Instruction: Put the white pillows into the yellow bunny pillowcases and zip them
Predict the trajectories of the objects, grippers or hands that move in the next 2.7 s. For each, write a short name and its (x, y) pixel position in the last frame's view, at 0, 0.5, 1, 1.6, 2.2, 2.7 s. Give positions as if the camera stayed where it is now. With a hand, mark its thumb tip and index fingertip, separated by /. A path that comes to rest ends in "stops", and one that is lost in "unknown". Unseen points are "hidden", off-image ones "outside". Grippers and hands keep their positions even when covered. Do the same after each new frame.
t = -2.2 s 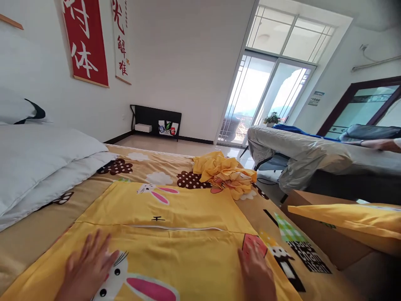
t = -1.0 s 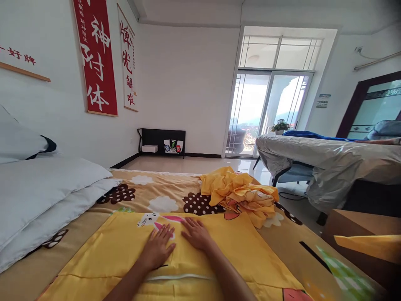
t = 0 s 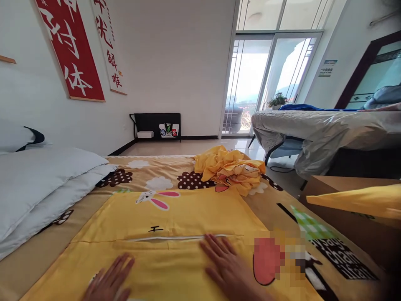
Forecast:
left hand: (126, 288)/(134, 263) (149, 298)/(175, 265) outside/(129, 296) (175, 262)/(179, 261) (172, 284)/(172, 285) (146, 266)/(154, 242)
right hand: (207, 272)/(200, 246) (198, 291)/(198, 260) (200, 288)/(192, 281) (171, 217)/(174, 215) (177, 217)/(175, 213) (160, 227)/(160, 214)

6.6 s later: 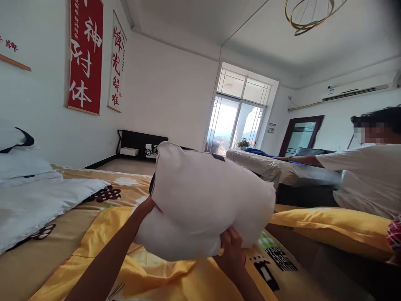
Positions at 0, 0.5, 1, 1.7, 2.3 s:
white pillow: (204, 201) (208, 207) (226, 201) (244, 207) (233, 191)
right hand: (219, 241)/(220, 230) (194, 170)/(204, 153) (206, 164)/(205, 161) (181, 205)/(190, 189) (222, 182)/(232, 179)

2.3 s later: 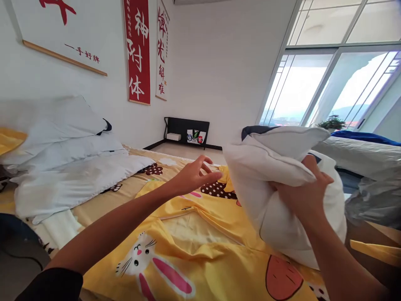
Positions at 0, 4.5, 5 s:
yellow bunny pillowcase: (191, 242) (150, 234) (151, 243)
white pillow: (288, 188) (255, 239) (264, 244)
left hand: (227, 175)/(218, 164) (172, 210)/(173, 210) (183, 192)/(180, 194)
right hand: (270, 172)/(292, 171) (192, 211)/(189, 206) (180, 223)/(175, 213)

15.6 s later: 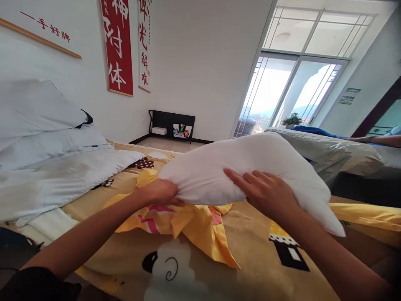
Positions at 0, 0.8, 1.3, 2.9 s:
yellow bunny pillowcase: (175, 219) (161, 206) (155, 206) hidden
white pillow: (244, 171) (234, 198) (231, 207) (214, 188)
left hand: (182, 206)/(170, 201) (225, 211)/(212, 206) (197, 216)/(189, 213) unknown
right hand: (250, 182)/(227, 171) (242, 219)/(225, 210) (194, 201)/(190, 189) (173, 208)/(172, 210)

